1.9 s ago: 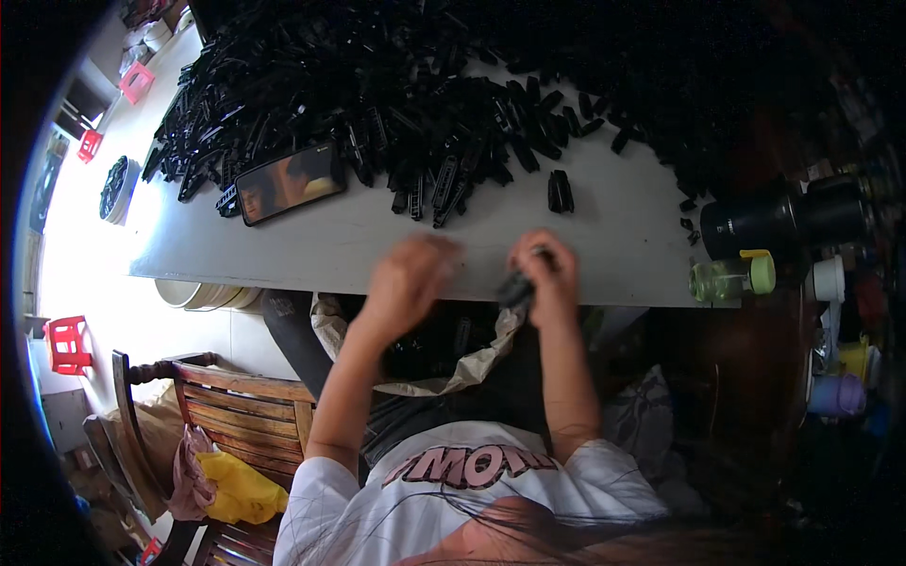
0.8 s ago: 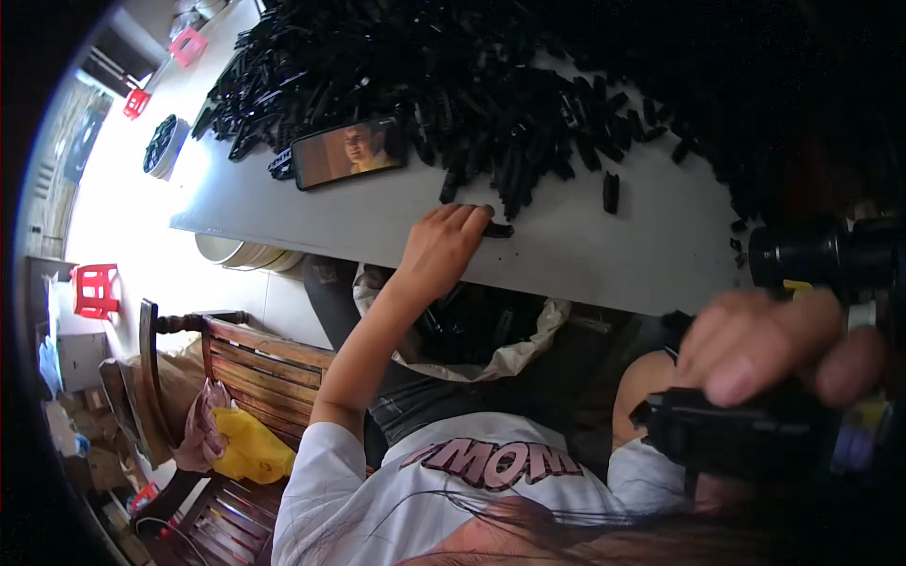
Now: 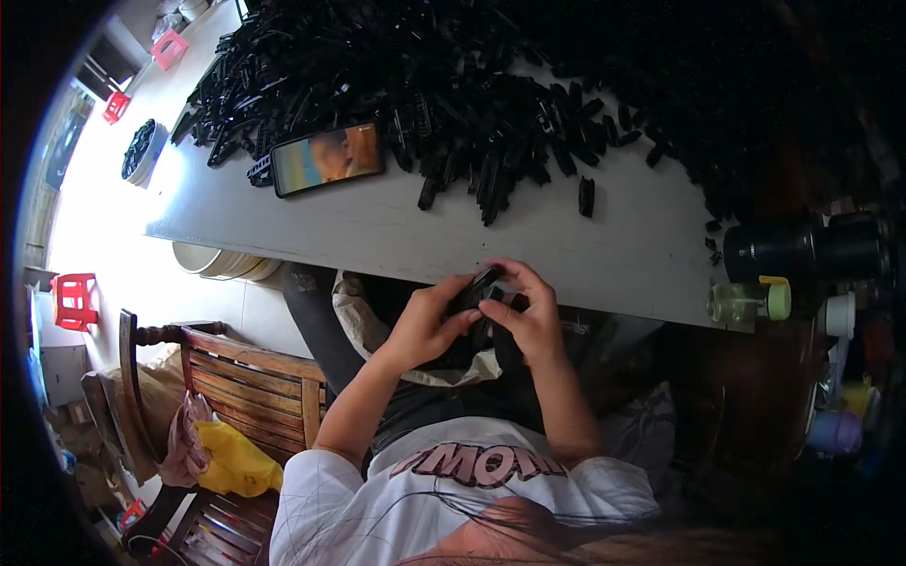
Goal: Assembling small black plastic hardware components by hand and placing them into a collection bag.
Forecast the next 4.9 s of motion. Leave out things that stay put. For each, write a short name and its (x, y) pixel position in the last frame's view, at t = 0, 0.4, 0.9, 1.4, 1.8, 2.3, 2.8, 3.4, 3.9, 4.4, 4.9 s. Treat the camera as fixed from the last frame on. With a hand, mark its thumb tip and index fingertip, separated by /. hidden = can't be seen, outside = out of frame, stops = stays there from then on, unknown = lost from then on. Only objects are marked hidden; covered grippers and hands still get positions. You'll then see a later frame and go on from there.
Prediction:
short black plastic part: (586, 197) (586, 197) (564, 226) (507, 277) (526, 274) hidden hidden hidden hidden hidden hidden
long black plastic part: (428, 191) (428, 191) (444, 235) (492, 266) (498, 280) hidden hidden hidden hidden hidden hidden
long black plastic part: hidden hidden (461, 219) (461, 219) (461, 219) (469, 234) (465, 248) (487, 286) hidden hidden hidden
short black plastic part: hidden hidden hidden hidden hidden (556, 159) (522, 244) (518, 279) hidden hidden hidden
long black plastic part: hidden hidden hidden hidden hidden hidden hidden hidden (432, 184) (459, 227) (476, 263)
short black plastic part: hidden hidden hidden hidden hidden hidden hidden hidden (532, 173) (531, 234) (501, 268)
left hand: (473, 313)/(475, 282) (416, 249)/(429, 224) (424, 237)/(433, 220) (494, 297)/(490, 261) (494, 301)/(501, 271) (453, 238)/(462, 216) (481, 262)/(468, 233) (498, 304)/(503, 274) (436, 199)/(432, 173) (461, 247)/(456, 224) (483, 286)/(481, 252)
right hand: (484, 296)/(492, 266) (528, 253)/(538, 239) (568, 235)/(567, 225) (513, 269)/(511, 266) (505, 278)/(501, 258) (559, 168)/(563, 156) (535, 229)/(541, 214) (498, 281)/(500, 266) (535, 187)/(540, 169) (533, 242)/(528, 219) (496, 267)/(501, 241)

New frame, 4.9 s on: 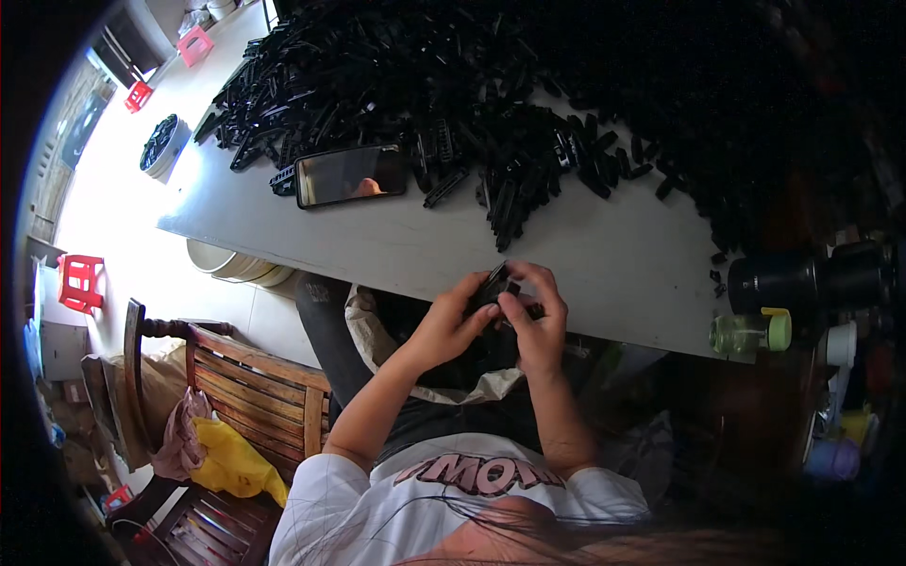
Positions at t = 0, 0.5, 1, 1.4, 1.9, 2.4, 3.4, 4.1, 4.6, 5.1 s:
long black plastic part: (446, 187) (446, 187) (457, 198) (463, 249) (492, 290) hidden hidden hidden hidden hidden
short black plastic part: hidden hidden (585, 189) (549, 260) (515, 293) hidden hidden hidden hidden hidden
short black plastic part: hidden hidden hidden (592, 191) (592, 191) (592, 191) (544, 273) hidden hidden hidden
long black plastic part: hidden hidden hidden (500, 225) (500, 225) (500, 225) (508, 266) hidden hidden hidden
long black plastic part: hidden hidden hidden hidden hidden hidden (482, 200) (482, 200) (467, 229) (502, 267)
short black plastic part: hidden hidden hidden hidden hidden hidden hidden (625, 193) (603, 205) (518, 278)
left hand: (494, 309)/(494, 277) (446, 307)/(448, 289) (448, 217)/(441, 196) (452, 266)/(452, 257) (491, 316)/(492, 287) (506, 242)/(491, 219) (506, 283)/(502, 256) (458, 218)/(474, 195) (467, 242)/(464, 223) (509, 289)/(503, 258)
right hand: (508, 292)/(513, 267) (504, 290)/(503, 274) (583, 200)/(589, 183) (559, 268)/(555, 251) (501, 292)/(522, 266) (583, 219)/(592, 201) (521, 279)/(524, 264) (607, 190)/(615, 185) (599, 220)/(609, 201) (518, 282)/(524, 252)

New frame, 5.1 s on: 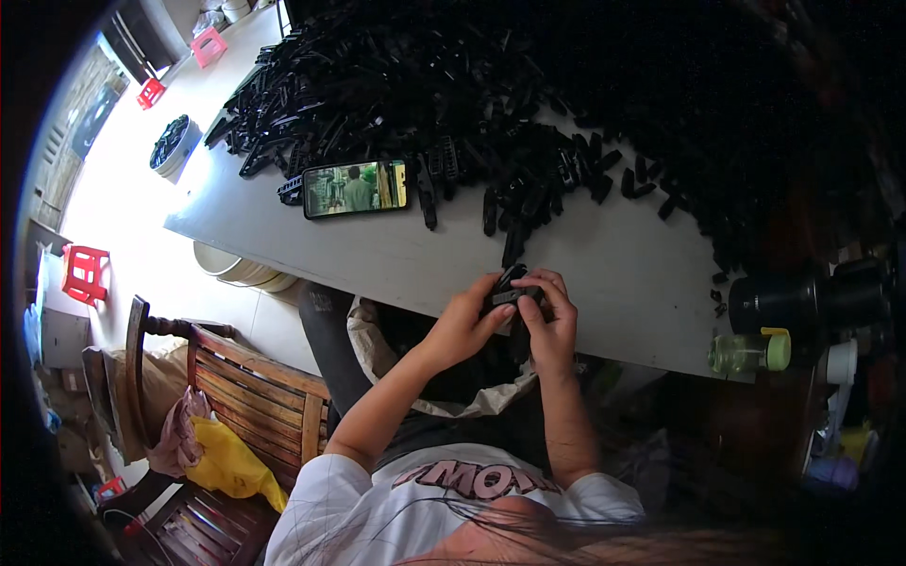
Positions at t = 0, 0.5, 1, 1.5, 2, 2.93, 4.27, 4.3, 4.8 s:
long black plastic part: (503, 284) (493, 315) (464, 350) hidden hidden hidden hidden hidden hidden
short black plastic part: (518, 296) (511, 328) (483, 351) hidden hidden hidden hidden hidden hidden
long black plastic part: (512, 245) (512, 245) (512, 245) (510, 246) (500, 272) hidden hidden hidden hidden
short black plastic part: hidden (602, 187) (602, 187) (601, 198) (556, 282) (557, 262) hidden hidden hidden
long black plastic part: (490, 211) (490, 211) (490, 211) (490, 211) (490, 211) (490, 211) (509, 305) (511, 306) hidden
left hand: (509, 306)/(505, 276) (489, 340)/(495, 298) (456, 371)/(464, 338) (503, 270)/(501, 245) (479, 277)/(486, 255) (489, 282)/(502, 260) (509, 325)/(514, 301) (511, 327)/(517, 302) (443, 231)/(433, 204)
right hand: (518, 300)/(525, 270) (492, 334)/(508, 292) (462, 358)/(472, 338) (593, 204)/(600, 192) (546, 285)/(558, 257) (563, 246)/(567, 239) (515, 317)/(525, 293) (516, 315)/(527, 290) (587, 219)/(594, 214)

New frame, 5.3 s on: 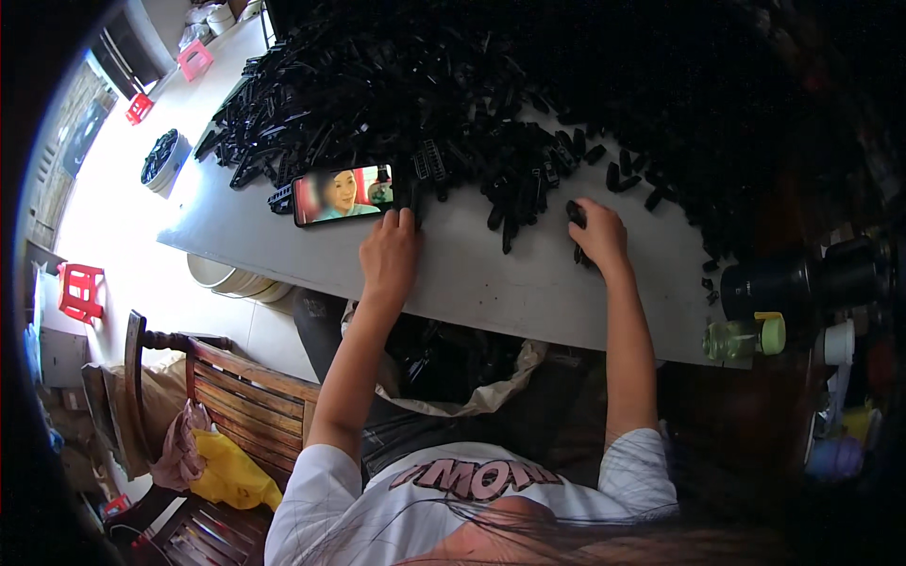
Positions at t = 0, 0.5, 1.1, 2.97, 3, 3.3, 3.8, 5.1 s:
short black plastic part: (576, 215) (568, 267) (503, 307) hidden hidden hidden hidden hidden
long black plastic part: (401, 207) (444, 234) (483, 312) hidden hidden hidden hidden hidden
long black plastic part: hidden hidden (407, 240) (420, 242) (422, 244) (437, 247) (510, 309) hidden
bunch of black plastic parts: hidden hidden hidden (564, 198) (567, 207) (576, 248) stops
left hand: (420, 236)/(405, 225) (437, 247)/(427, 233) (480, 315)/(486, 290) (410, 256)/(404, 245) (408, 257)/(403, 246) (424, 265)/(423, 246) (495, 310)/(502, 301) (487, 258)/(482, 230)
right hand: (576, 224)/(581, 204) (569, 264)/(569, 252) (514, 300)/(507, 294) (560, 185)/(566, 171) (560, 196)/(567, 181) (575, 232)/(586, 231) (534, 296)/(519, 294) (597, 256)/(607, 247)

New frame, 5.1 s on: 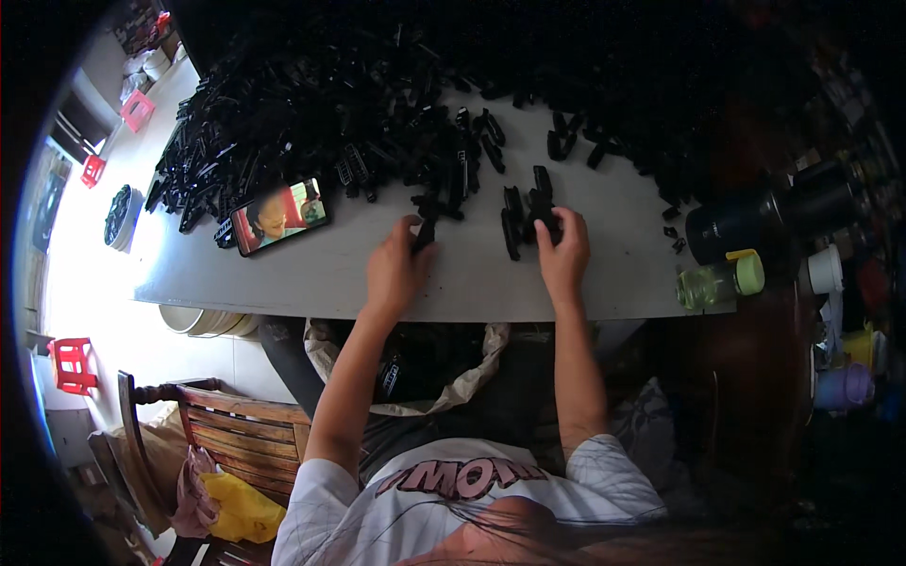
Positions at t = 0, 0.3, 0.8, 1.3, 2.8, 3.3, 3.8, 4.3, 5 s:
short black plastic part: (546, 224) (484, 272) (487, 313) hidden hidden hidden hidden hidden hidden
long black plastic part: (423, 233) (425, 265) (467, 310) hidden hidden hidden hidden hidden hidden
long black plastic part: hidden (442, 228) (442, 228) (438, 232) (359, 347) (381, 359) (380, 361) (394, 365) (389, 362)
left hand: (424, 250)/(414, 223) (426, 278)/(425, 261) (469, 327)/(470, 300) (435, 238)/(440, 222) (371, 354)/(366, 336) (392, 366)/(384, 349) (389, 371)/(379, 353) (401, 376)/(390, 355) (400, 371)/(391, 352)
right hand: (538, 224)/(548, 212) (501, 270)/(499, 258) (480, 314)/(481, 290) (538, 243)/(534, 223) (487, 353)/(483, 342) (460, 328)/(462, 305) (457, 291)/(462, 270) (466, 293)/(465, 273) (450, 326)/(453, 338)

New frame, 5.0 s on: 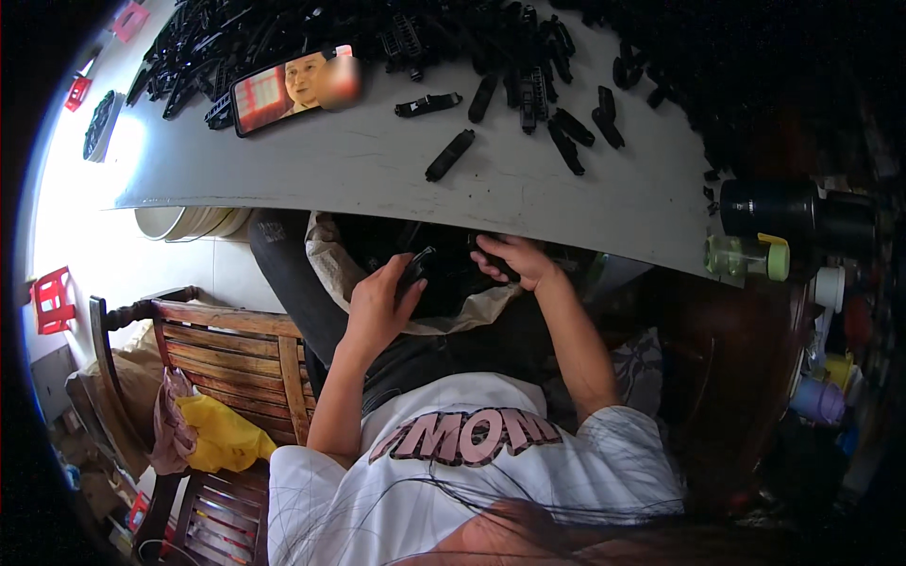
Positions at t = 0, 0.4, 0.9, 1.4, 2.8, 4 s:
long black plastic part: (413, 270) (410, 269) (403, 273) (399, 277) (403, 273) (403, 286)
left hand: (421, 282)/(413, 258) (415, 282)/(408, 260) (403, 288)/(394, 265) (406, 290)/(398, 266) (408, 284)/(401, 262) (415, 307)/(408, 285)
right hand: (478, 236)/(478, 251) (492, 229)/(496, 210) (476, 214)/(483, 193) (479, 220)/(487, 195) (489, 257)/(491, 229) (508, 247)/(495, 234)

